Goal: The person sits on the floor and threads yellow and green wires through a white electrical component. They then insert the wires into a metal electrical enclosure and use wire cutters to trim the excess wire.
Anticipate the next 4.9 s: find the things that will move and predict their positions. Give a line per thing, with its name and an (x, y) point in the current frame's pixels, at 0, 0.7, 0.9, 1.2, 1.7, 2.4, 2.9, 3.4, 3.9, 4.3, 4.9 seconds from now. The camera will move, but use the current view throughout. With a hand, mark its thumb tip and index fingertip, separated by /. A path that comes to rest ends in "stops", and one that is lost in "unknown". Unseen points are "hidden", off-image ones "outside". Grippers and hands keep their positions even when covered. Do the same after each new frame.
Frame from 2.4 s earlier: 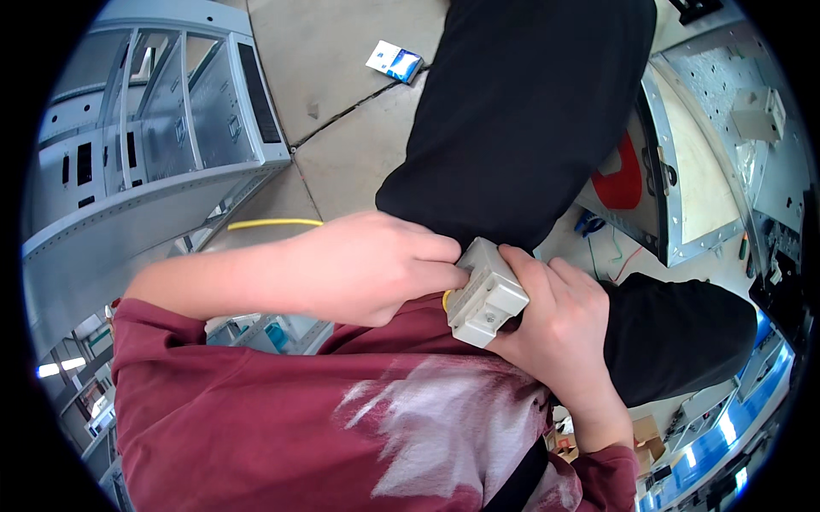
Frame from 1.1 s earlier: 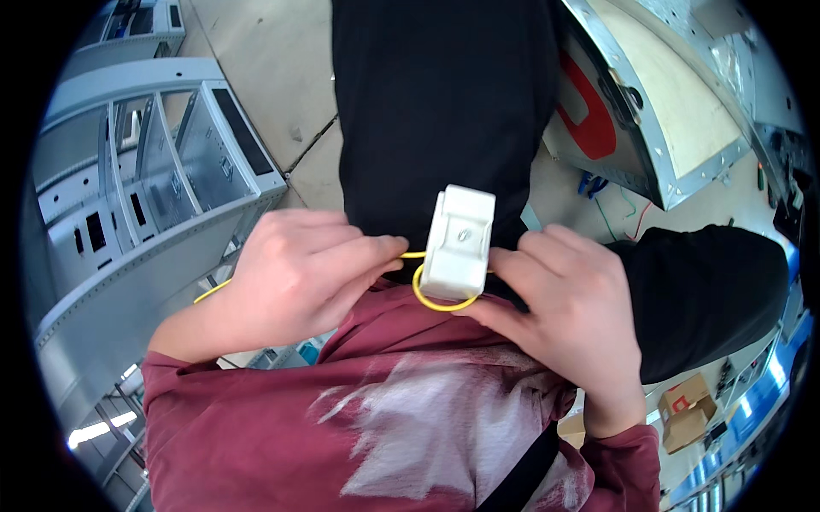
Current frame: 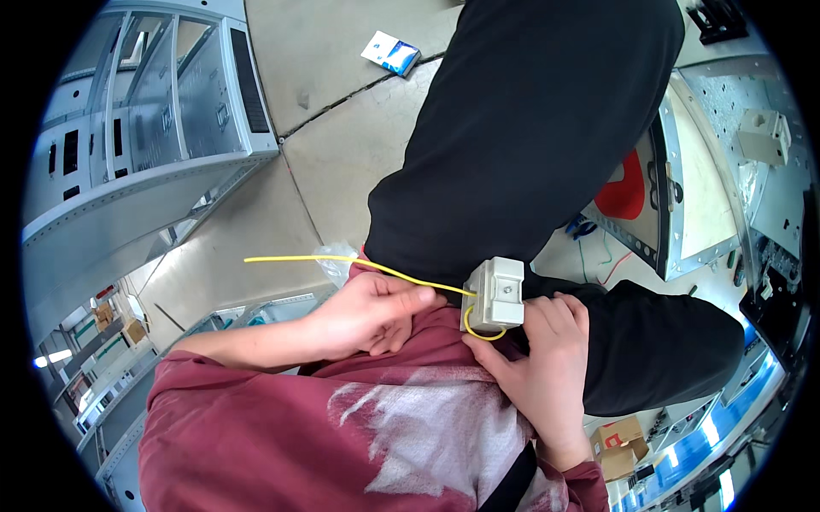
white current transformer block: (495, 296) (633, 302) (714, 258) (693, 228) (691, 233) (703, 243) (712, 241) (699, 240) (702, 240) stops
yellow wire: (448, 288) (600, 283) (702, 215) (699, 211) (704, 266) (701, 263) (710, 265) (697, 263) (702, 262) (704, 256) (702, 253)
left hand: (429, 298)/(436, 317) (558, 271)/(591, 255) (682, 204)/(677, 213) (681, 230)/(711, 210) (662, 206)/(684, 204) (667, 264)/(730, 213) (673, 271)/(741, 195) (666, 269)/(723, 197) (675, 260)/(717, 207) (677, 254)/(717, 201) (681, 252)/(721, 201)
right hand: (475, 337)/(511, 312) (590, 327)/(653, 317) (672, 281)/(720, 285) (663, 258)/(702, 253) (704, 309)/(730, 283) (689, 304)/(713, 280) (708, 305)/(728, 269) (694, 303)/(713, 279) (706, 300)/(711, 285) (718, 284)/(707, 274) (718, 267)/(698, 265)

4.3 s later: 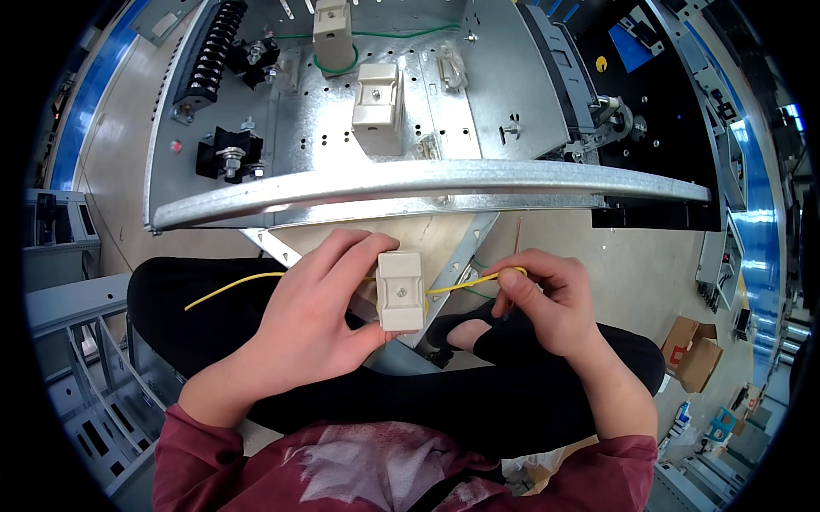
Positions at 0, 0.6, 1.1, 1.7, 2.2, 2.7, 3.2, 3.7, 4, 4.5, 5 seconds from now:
white current transformer block: (401, 291) (402, 289) (403, 286) (408, 294) (409, 293) (409, 286) (411, 283) (414, 282) (421, 281) stops
yellow wire: (438, 291) (440, 286) (442, 283) (443, 288) (444, 291) (445, 282) (448, 277) (449, 278) (388, 284) stops
left hand: (394, 327)/(390, 249) (394, 324)/(392, 245) (400, 320)/(381, 236) (397, 334)/(374, 290) (394, 331)/(371, 285) (400, 325)/(376, 274) (400, 325)/(380, 283) (401, 328)/(382, 277) (381, 323)/(371, 279) (377, 294)/(371, 274) (367, 293)/(363, 276)
right hand: (501, 277)/(487, 277) (495, 258)/(480, 273) (491, 259)/(482, 272) (495, 257)/(485, 278) (498, 259)/(482, 285) (512, 243)/(487, 271) (505, 240)/(496, 276) (506, 238)/(497, 270) (509, 276)/(517, 232) (418, 319)/(452, 281) (419, 318)/(462, 299)

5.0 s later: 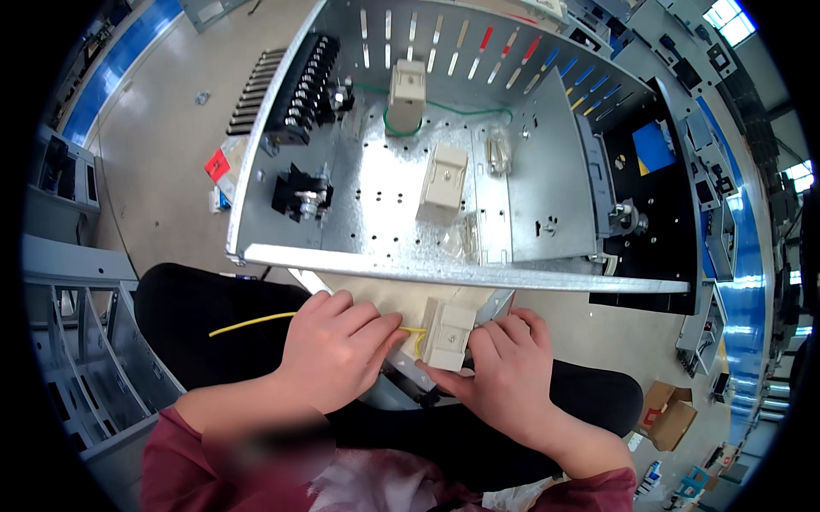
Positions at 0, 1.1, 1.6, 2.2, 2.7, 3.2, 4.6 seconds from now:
yellow wire: (415, 332) (406, 321) (412, 318) (403, 304) (387, 311) (366, 303) (348, 304)
left hand: (395, 338)/(394, 323) (353, 327)/(355, 318) (370, 323)/(366, 311) (377, 315)/(364, 312) (333, 314)/(335, 306) (324, 311)/(327, 299) (296, 312)/(292, 293)
right hand: (435, 365)/(477, 353) (439, 356)/(478, 341) (444, 361)/(472, 309) (443, 323)/(444, 317) (440, 322)/(441, 319) (396, 313)/(424, 315) (391, 310)/(421, 316)

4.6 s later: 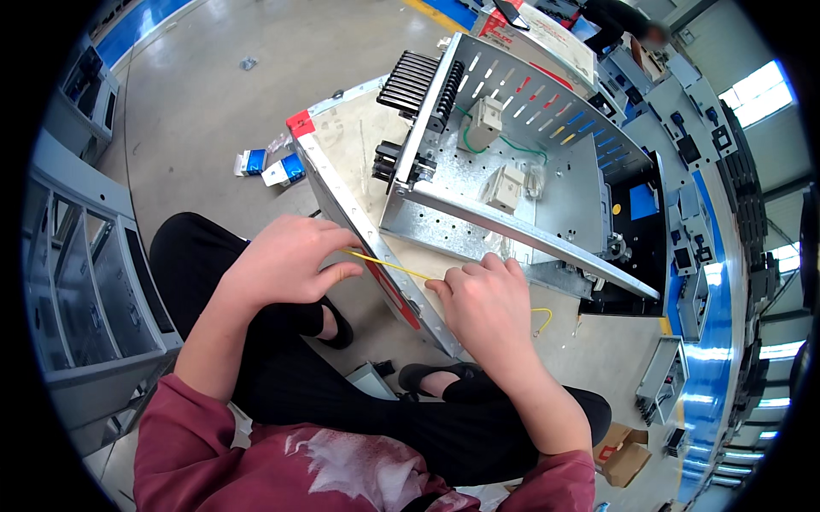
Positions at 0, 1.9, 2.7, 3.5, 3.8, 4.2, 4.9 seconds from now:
yellow wire: (404, 270) (516, 304) (517, 302) (472, 312) (477, 302) (480, 310) (384, 279)
left hand: (357, 268)/(353, 251) (419, 307)/(456, 293) (426, 297)/(453, 288) (437, 313)/(459, 296) (442, 311)/(478, 278) (455, 334)/(498, 268) (455, 332)/(485, 263)
right hand: (437, 283)/(458, 293) (515, 300)/(509, 315) (524, 304)/(513, 328) (493, 337)/(491, 314) (492, 350)/(491, 316) (492, 354)/(495, 316) (491, 325)/(488, 296)

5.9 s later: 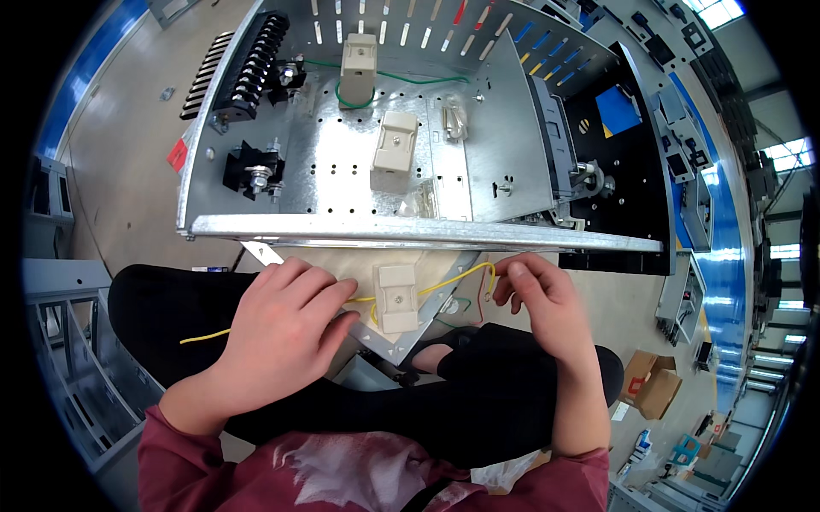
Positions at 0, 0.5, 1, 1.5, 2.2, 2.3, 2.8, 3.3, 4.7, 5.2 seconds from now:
green wire: hidden (451, 296) hidden hidden (536, 316) (536, 315) (512, 323) (447, 313) (427, 299) (424, 301)
left hand: (343, 323)/(349, 289) (310, 347)/(278, 366) (314, 349)/(278, 372) (369, 389)/(322, 400) (343, 319)/(350, 296) (341, 315)/(351, 296) (359, 319)/(363, 291) (347, 310)/(350, 296) (290, 317)/(297, 302) (291, 311)/(297, 300)
right hand: (512, 269)/(496, 272) (488, 331)/(491, 328) (457, 296)/(459, 293) (521, 324)/(513, 319) (629, 296)/(623, 294) (628, 294)/(623, 293) (605, 299)/(599, 297) (539, 275)/(532, 266) (495, 268)/(486, 254) (483, 271)/(483, 257)

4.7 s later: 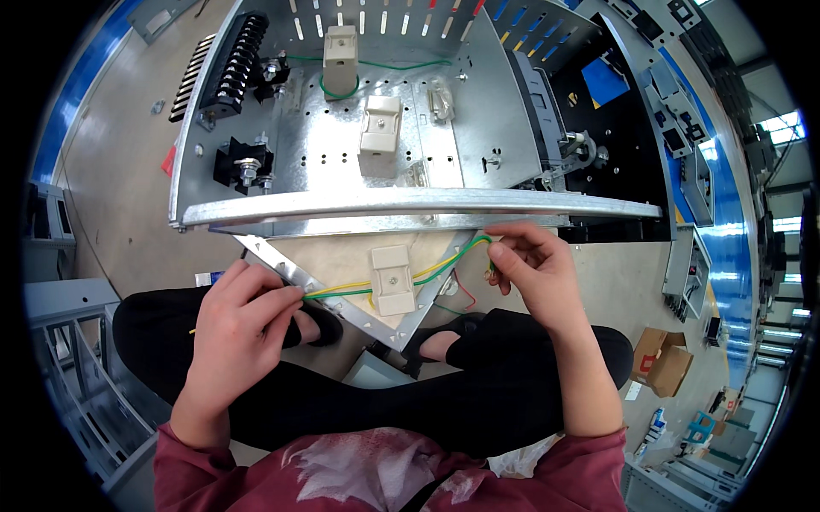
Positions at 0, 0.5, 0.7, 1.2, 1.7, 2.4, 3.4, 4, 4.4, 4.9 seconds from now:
yellow wire: (355, 285) (353, 284) (353, 284) (349, 283) (339, 282) (317, 290) (348, 275) (341, 277) (349, 278) (343, 270)
green wire: (423, 280) (421, 282) (423, 282) (425, 280) (426, 277) (370, 284) (517, 298) (556, 292) stops
blue-handled wire cutters: hidden hidden hidden hidden hidden hidden (427, 292) (427, 292) (448, 292) (412, 316)
left hand: (289, 310)/(294, 294) (290, 303)/(294, 292) (293, 303)/(295, 292) (290, 298)/(294, 284) (290, 296)/(290, 281) (282, 297)/(287, 280) (268, 282)/(270, 274) (267, 283)/(271, 274) (280, 272)/(277, 264) (285, 277)/(276, 271)
right hand: (492, 246)/(482, 233) (480, 250)/(480, 236) (479, 251)/(480, 240) (479, 248)/(480, 240) (483, 250)/(485, 240) (493, 248)/(496, 238) (587, 286)/(585, 283) (442, 321)/(441, 314) (416, 291)/(433, 282) (402, 301)/(417, 289)

